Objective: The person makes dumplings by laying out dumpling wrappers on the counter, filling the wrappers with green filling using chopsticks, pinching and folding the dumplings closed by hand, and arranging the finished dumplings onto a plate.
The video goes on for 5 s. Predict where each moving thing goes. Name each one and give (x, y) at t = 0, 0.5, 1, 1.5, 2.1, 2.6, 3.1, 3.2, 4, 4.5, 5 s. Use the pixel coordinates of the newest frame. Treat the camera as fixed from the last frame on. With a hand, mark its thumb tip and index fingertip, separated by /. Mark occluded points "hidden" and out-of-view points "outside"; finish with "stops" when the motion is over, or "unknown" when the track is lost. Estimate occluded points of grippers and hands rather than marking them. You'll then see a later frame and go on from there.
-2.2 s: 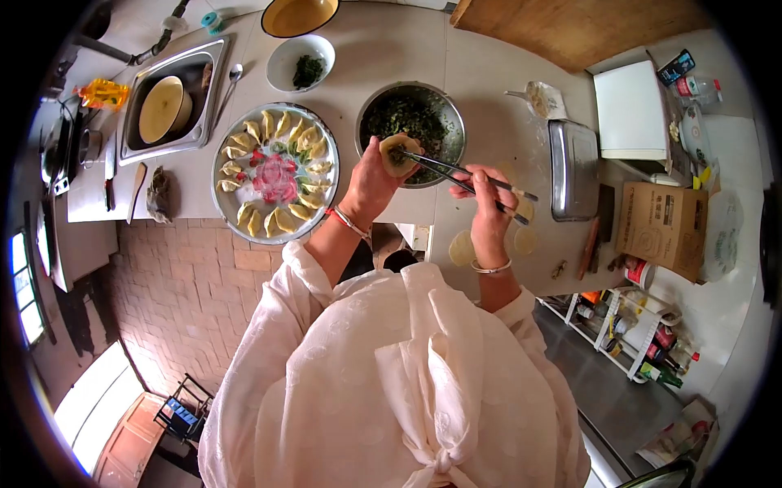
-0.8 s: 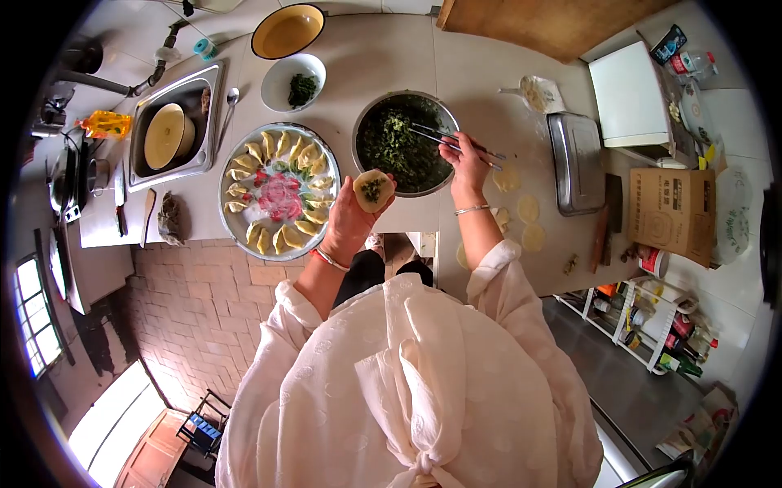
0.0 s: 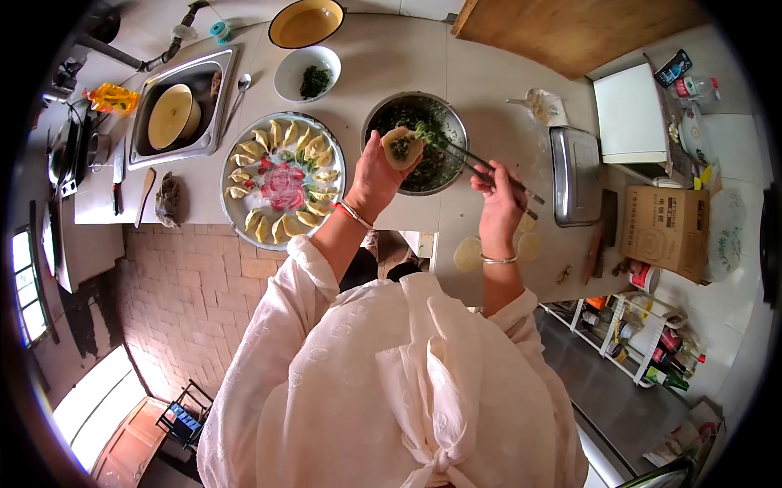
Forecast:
pair of dark chopsticks: (486, 173) (466, 219) (474, 178) (479, 167) (474, 151) (466, 167) (466, 183) (466, 183) (477, 190) (496, 192) (477, 202)
right hand: (502, 170)/(493, 163) (450, 193)/(449, 183) (495, 181)/(486, 170) (510, 163)/(497, 157) (500, 141)/(488, 137) (498, 164)/(487, 157) (490, 183)/(479, 174) (497, 185)/(486, 176) (494, 184)/(485, 178) (501, 180)/(492, 172) (476, 188)/(470, 179)

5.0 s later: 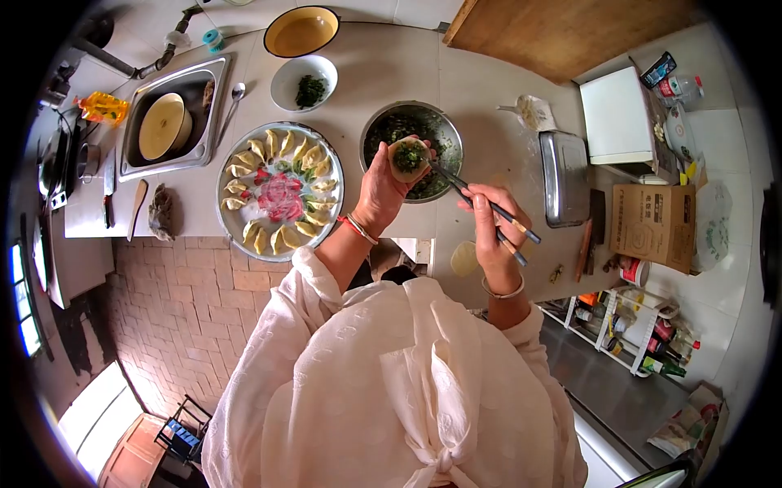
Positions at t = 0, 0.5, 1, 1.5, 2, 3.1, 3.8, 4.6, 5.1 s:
pair of dark chopsticks: (484, 209) (477, 212) (480, 210) (481, 210) (509, 186) (527, 218) stops
dumpling wrapper with green filling: (408, 159) (405, 161) (408, 159) (406, 158) (396, 163) (516, 211) (522, 226) (520, 226) (521, 232)
left hand: (382, 141)/(416, 137) (377, 142)/(414, 139) (380, 140)/(415, 138) (379, 141)/(412, 137) (370, 146)/(400, 143) (496, 187)/(530, 189) (505, 208)/(531, 200) (503, 205)/(532, 200) (505, 207)/(542, 213)
right hand: (481, 195)/(474, 187) (475, 198)/(467, 191) (474, 199)/(470, 192) (471, 197)/(469, 190) (485, 170)/(479, 167) (515, 238)/(528, 232) (555, 235)/(563, 223) (549, 231)/(555, 224) (515, 258)/(522, 255)

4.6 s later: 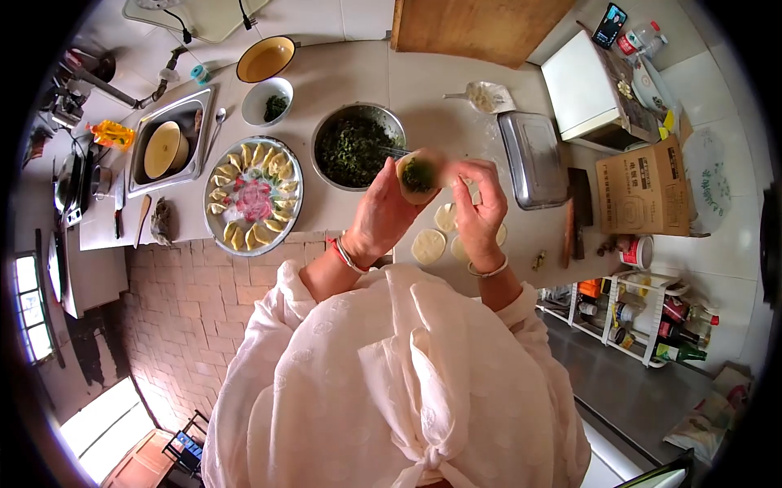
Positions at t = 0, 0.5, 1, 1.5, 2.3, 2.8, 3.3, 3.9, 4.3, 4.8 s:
dumpling wrapper with green filling: (418, 176) (415, 179) (406, 183) (398, 185) (396, 183) (404, 182) (408, 194) (408, 203) (415, 198) (421, 200)
left hand: (389, 156)/(431, 150) (382, 153)/(433, 156) (365, 154)/(427, 158) (364, 157)/(422, 162) (358, 155)/(417, 159) (376, 161)/(423, 156) (395, 182)/(427, 176) (402, 191)/(421, 185) (392, 185)/(422, 182) (397, 188)/(429, 179)
right hand: (456, 178)/(454, 167) (425, 212)/(421, 202) (417, 218)/(412, 207) (411, 222)/(406, 211) (409, 217)/(407, 205) (417, 212)/(417, 207) (420, 197)/(425, 191) (411, 188)/(413, 184) (460, 198)/(461, 193) (442, 221)/(446, 199)

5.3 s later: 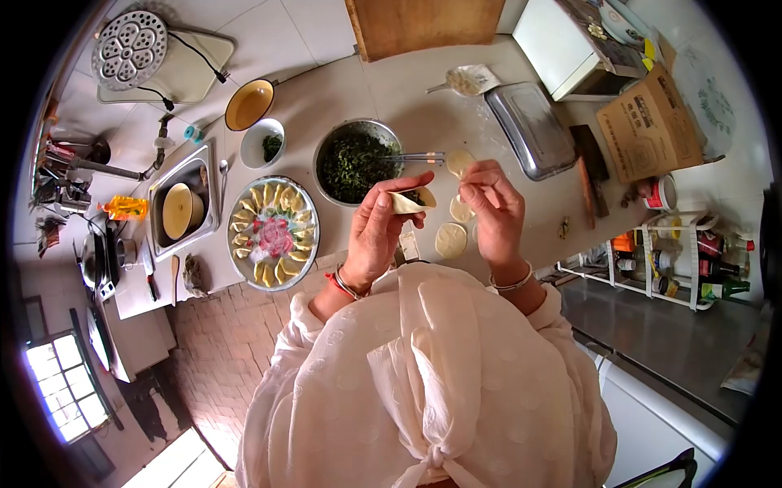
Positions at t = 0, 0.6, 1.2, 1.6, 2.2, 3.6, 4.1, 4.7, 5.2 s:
dumpling wrapper with green filling: (412, 199) (430, 201) (426, 210) (426, 210) (427, 201) hidden hidden (403, 176) (415, 189)
left hand: (381, 191)/(415, 180) (406, 197)/(428, 187) (412, 204)/(423, 198) (414, 202)/(422, 196) (374, 184)/(419, 170) (439, 209)/(462, 199) (423, 220)/(447, 218) (361, 161)/(415, 140) (410, 194)/(410, 144)
right hand: (463, 191)/(462, 179) (449, 212)/(450, 205) (435, 211)/(440, 203) (438, 210)/(444, 201) (450, 189)/(449, 193) (452, 211)/(451, 190) (427, 221)/(414, 209) (475, 160)/(461, 150) (442, 182)/(443, 180)

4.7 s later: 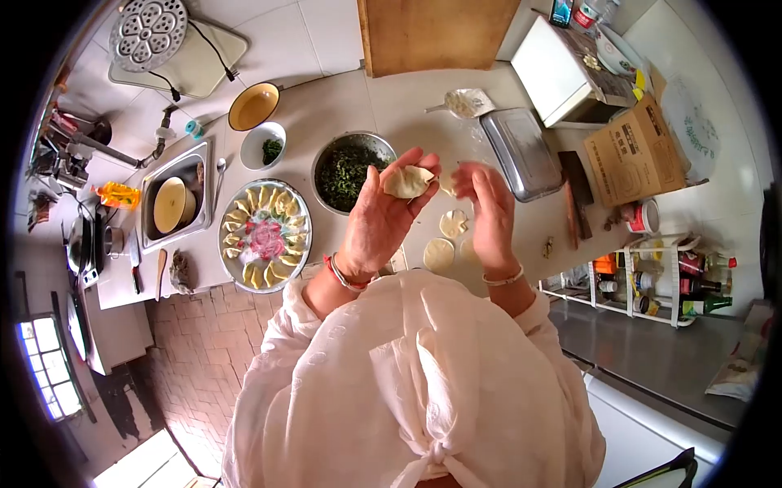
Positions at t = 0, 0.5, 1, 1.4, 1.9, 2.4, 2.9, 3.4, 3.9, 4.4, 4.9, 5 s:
dumpling wrapper with green filling: (408, 182) (418, 195) (412, 208) (414, 217) (427, 220) hidden hidden hidden hidden (275, 256) (223, 263) (227, 266)
left hand: (372, 164)/(420, 151) (415, 198)/(416, 154) (425, 219)/(399, 154) (429, 225)/(421, 177) (442, 234)/(432, 184) (452, 240)/(439, 189) (448, 236)/(428, 184) (428, 232)/(414, 188) (370, 227)/(358, 193) (283, 257)/(273, 240) (239, 293)/(235, 288) (243, 300)/(240, 294)
right hand: (473, 173)/(460, 164) (443, 190)/(444, 189) (438, 207)/(435, 171) (433, 208)/(419, 207) (437, 215)/(430, 215) (441, 224)/(439, 216) (439, 221)/(444, 208) (417, 210)/(417, 203) (360, 219)/(361, 220) (273, 251)/(275, 248) (226, 260)/(226, 258) (227, 263)/(228, 261)

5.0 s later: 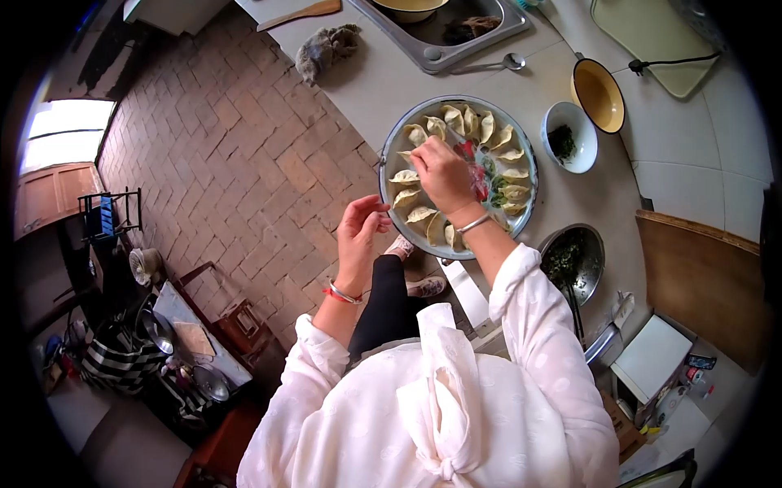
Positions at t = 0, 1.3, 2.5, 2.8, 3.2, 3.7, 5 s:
pair of dark chopsticks: (575, 312) (575, 312) (575, 312) (575, 312) (575, 312) (591, 307) (577, 318)
round dumpling wrapper: hidden hidden (517, 370) (518, 351) (495, 316) (492, 307) (522, 299)
left hand: (376, 211)/(378, 196) (439, 162)/(441, 148) (539, 368)/(535, 381) (539, 364)/(536, 366) (518, 333)/(519, 326) (517, 316)/(518, 314) (547, 308)/(548, 305)
right hand: (414, 157)/(418, 157) (533, 366)/(533, 362) (534, 400)/(542, 392) (534, 374)/(542, 370) (562, 351)/(572, 343) (601, 307)/(600, 301) (594, 321)/(587, 316)

